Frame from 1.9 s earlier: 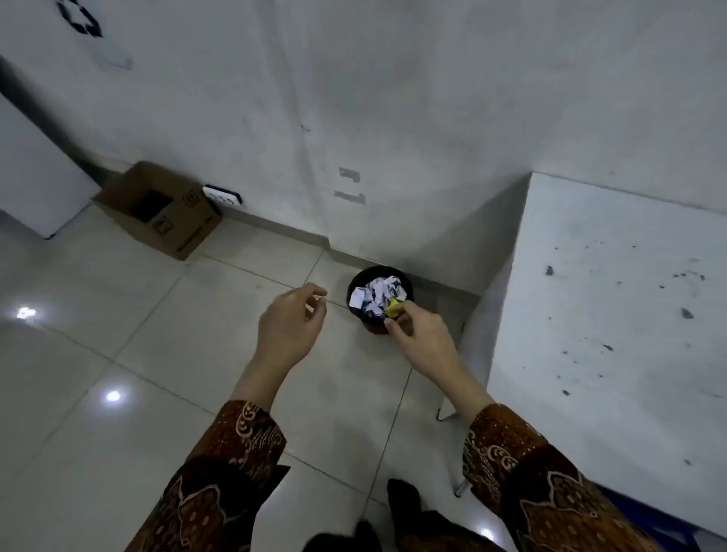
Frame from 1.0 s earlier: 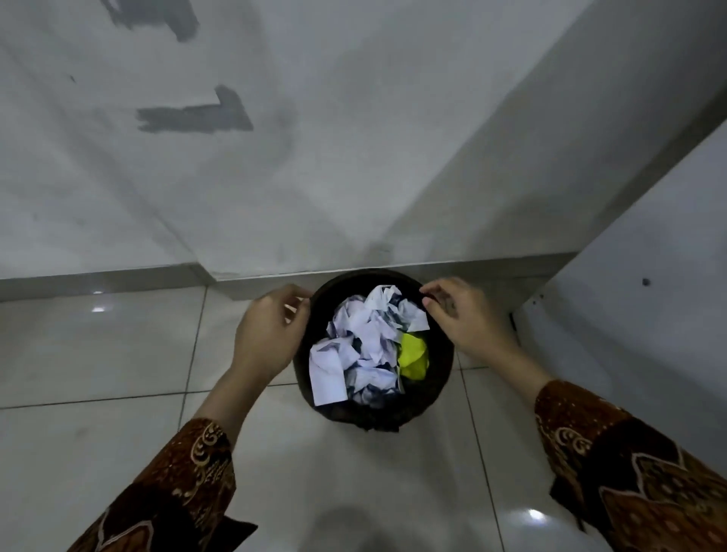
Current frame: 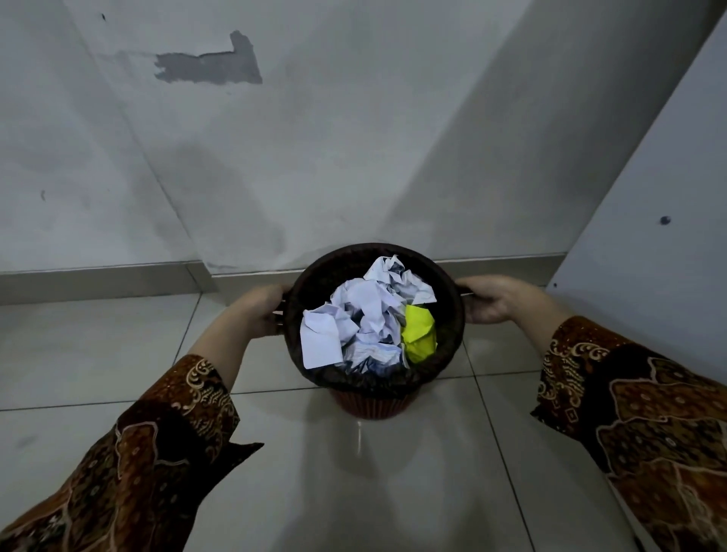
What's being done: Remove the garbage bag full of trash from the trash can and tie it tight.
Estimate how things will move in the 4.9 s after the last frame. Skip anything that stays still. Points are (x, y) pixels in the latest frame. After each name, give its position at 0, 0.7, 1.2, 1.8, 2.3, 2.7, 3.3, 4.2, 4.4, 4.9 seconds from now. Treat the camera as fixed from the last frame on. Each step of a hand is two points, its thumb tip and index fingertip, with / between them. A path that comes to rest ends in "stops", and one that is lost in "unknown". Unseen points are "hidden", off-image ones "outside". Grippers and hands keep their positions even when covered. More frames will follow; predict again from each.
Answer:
black garbage bag filled with crumpled paper: (374, 321) (391, 329) (390, 334) (381, 330) (376, 339) (377, 343) (375, 347) (368, 348) (369, 349) (367, 328)
left hand: (296, 297)/(305, 303) (316, 305)/(318, 312) (322, 283)/(321, 288) (303, 243)/(308, 255) (335, 263)/(339, 261) (328, 246)/(321, 240) (315, 293)/(297, 291) (282, 327)/(275, 322) (286, 338)/(270, 342) (257, 268)/(252, 280)
right hand: (446, 290)/(442, 296) (454, 255)/(448, 257) (440, 264)/(437, 263) (432, 231)/(428, 240) (394, 239)/(391, 236) (418, 260)/(421, 247) (432, 302)/(436, 275) (464, 335)/(465, 328) (461, 319)/(468, 321) (461, 281)/(460, 278)

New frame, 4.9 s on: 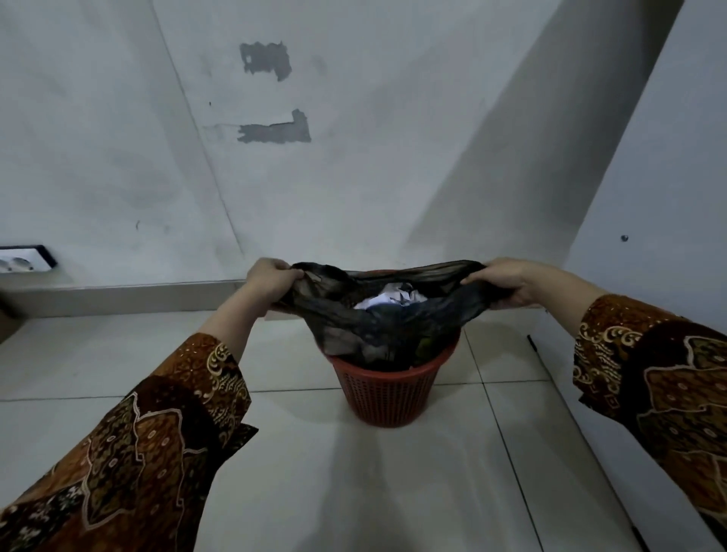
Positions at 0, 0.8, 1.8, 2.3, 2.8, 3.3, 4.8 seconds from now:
black garbage bag filled with crumpled paper: (386, 318) (381, 313) (390, 310) (393, 302) (398, 301) (390, 319) (395, 330)
left hand: (303, 272)/(300, 280) (311, 223)/(280, 222) (355, 272)/(347, 262) (365, 250)/(365, 242) (378, 262)/(377, 264) (358, 262)/(359, 272) (378, 295)/(393, 292)
right hand: (461, 285)/(460, 283) (452, 227)/(455, 216) (443, 242)/(438, 238) (454, 242)/(450, 220) (450, 251)/(439, 267) (425, 249)/(413, 262) (399, 272)/(404, 277)

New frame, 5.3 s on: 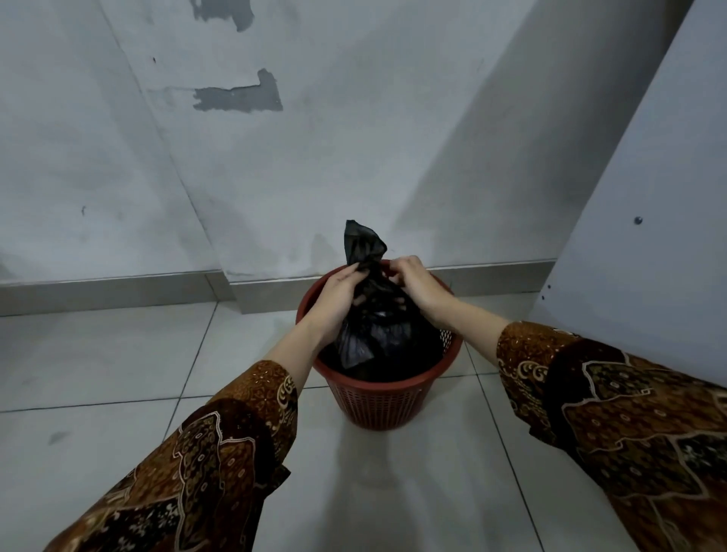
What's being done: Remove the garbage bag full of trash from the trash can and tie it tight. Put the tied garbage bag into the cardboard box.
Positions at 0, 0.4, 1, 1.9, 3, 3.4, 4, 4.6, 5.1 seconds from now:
black garbage bag filled with crumpled paper: (381, 328) (381, 329) (376, 331) (377, 330) (378, 330) (377, 330) (387, 331) (386, 242) hidden
left hand: (369, 274)/(384, 270) (355, 267)/(369, 269) (370, 280)/(367, 292) (340, 300)/(355, 297) (371, 264)/(368, 264) (365, 303)/(352, 266) (376, 291)/(386, 281) (357, 184)/(371, 172) unknown
right hand: (387, 263)/(383, 271) (380, 273)/(379, 279) (375, 281)/(374, 285) (398, 273)/(402, 285) (372, 324)/(375, 298) (379, 297)/(377, 289) (429, 300)/(432, 274) (463, 260)/(461, 257) unknown

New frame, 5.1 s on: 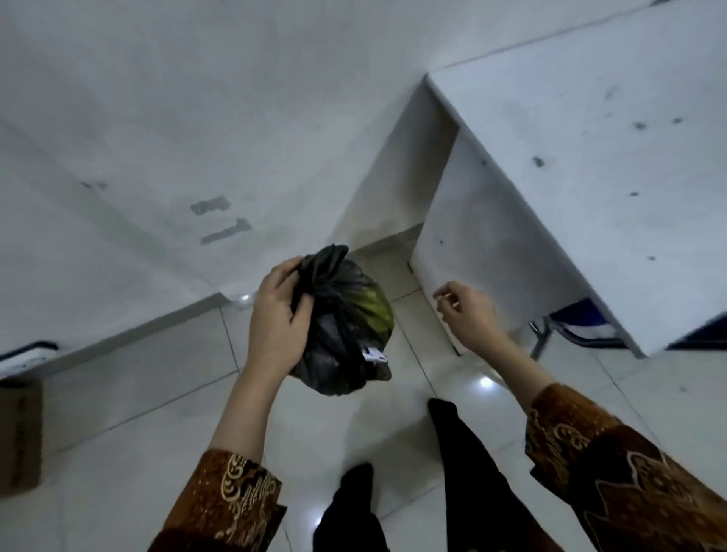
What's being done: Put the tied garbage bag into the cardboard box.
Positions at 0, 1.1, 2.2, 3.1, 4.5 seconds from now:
black garbage bag filled with crumpled paper: (341, 324) outside outside outside outside
left hand: (306, 290)/(314, 264) outside outside outside outside
right hand: (439, 296)/(436, 299) outside outside outside outside

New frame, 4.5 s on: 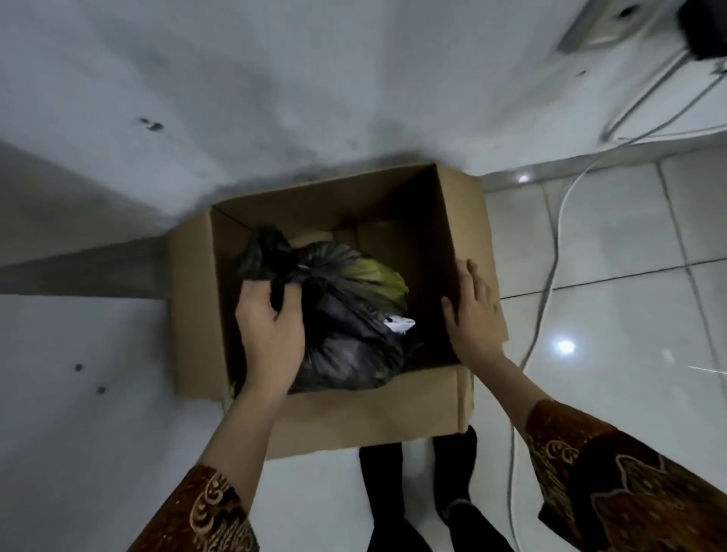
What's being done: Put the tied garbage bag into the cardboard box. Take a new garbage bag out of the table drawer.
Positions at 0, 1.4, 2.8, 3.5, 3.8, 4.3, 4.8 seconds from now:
black garbage bag filled with crumpled paper: (335, 316) (330, 264) (330, 264) hidden hidden hidden hidden
left hand: (291, 281)/(298, 278) (217, 337)/(236, 296) unknown
right hand: (446, 295)/(459, 256) (470, 318)/(454, 269) unknown

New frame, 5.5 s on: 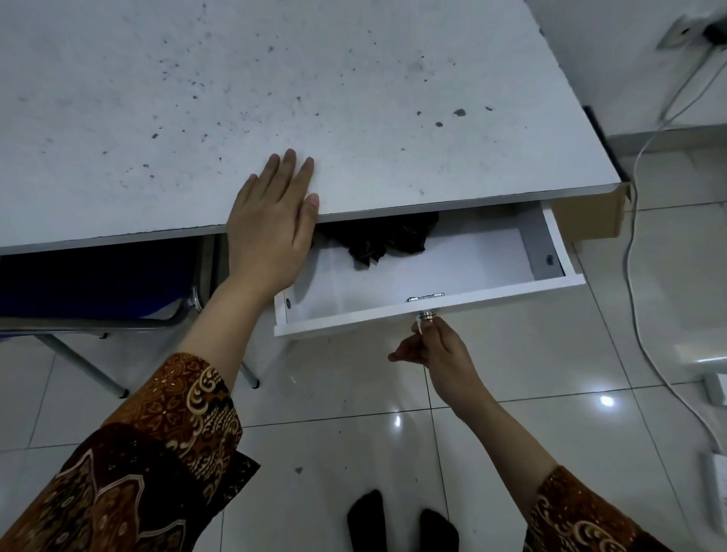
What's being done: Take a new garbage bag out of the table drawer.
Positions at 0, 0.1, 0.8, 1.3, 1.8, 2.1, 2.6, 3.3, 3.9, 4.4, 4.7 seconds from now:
empty crumpled black garbage bag: (378, 234) (378, 234) (401, 229) (407, 253) (346, 268) (274, 374) (320, 405) (319, 391) (294, 429) outside hidden
white table drawer: (423, 279) (424, 278) (424, 277) (424, 279) (424, 275) (424, 275) (410, 251) (402, 219) hidden hidden hidden
left hand: (309, 194)/(306, 158) (315, 202)/(317, 176) (404, 247)/(380, 240) (381, 271)/(357, 271) (315, 305)/(303, 278) (244, 440)/(240, 458) (289, 433)/(289, 439) (299, 379)/(308, 377) (264, 419)/(275, 420) unknown
right hand: (424, 319)/(411, 332) (425, 320)/(411, 333) (426, 317)/(411, 333) (426, 319)/(411, 335) (424, 320)/(407, 329) (422, 316)/(409, 332) (408, 268)/(392, 286) (400, 222)/(387, 231) (408, 312)/(398, 289) outside outside

